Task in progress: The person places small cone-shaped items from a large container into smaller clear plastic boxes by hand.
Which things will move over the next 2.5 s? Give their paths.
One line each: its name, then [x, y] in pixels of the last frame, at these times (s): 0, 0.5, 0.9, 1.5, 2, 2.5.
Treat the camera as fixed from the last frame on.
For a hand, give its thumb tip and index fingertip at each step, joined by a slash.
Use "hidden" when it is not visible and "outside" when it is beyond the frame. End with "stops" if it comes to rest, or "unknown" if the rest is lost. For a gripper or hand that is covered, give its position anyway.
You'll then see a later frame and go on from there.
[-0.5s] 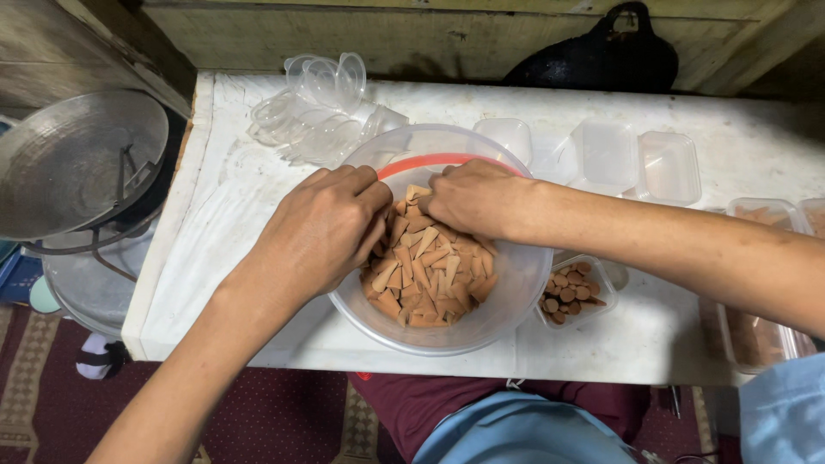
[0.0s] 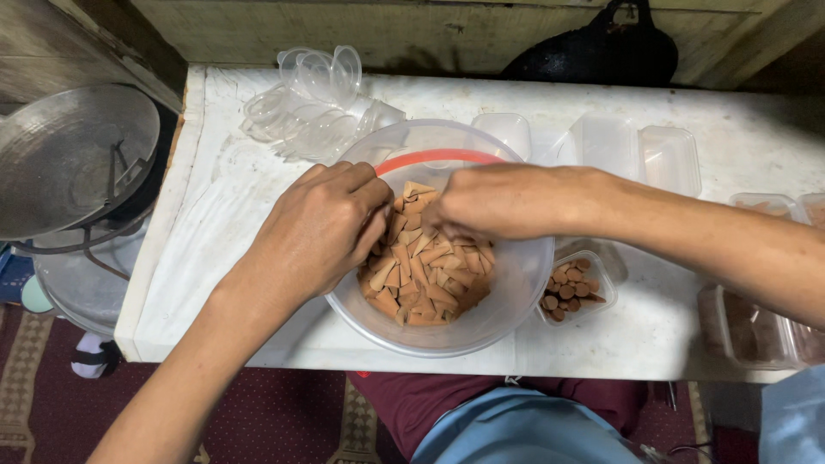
left hand: [384, 207]/[376, 215] [385, 210]/[380, 214] [386, 210]/[381, 213] [387, 210]/[382, 214] [386, 211]/[378, 214] [412, 223]/[422, 207]
right hand: [452, 241]/[459, 255] [480, 249]/[481, 253] [457, 242]/[451, 247] [459, 222]/[468, 228] [482, 205]/[486, 217] [527, 226]/[528, 213]

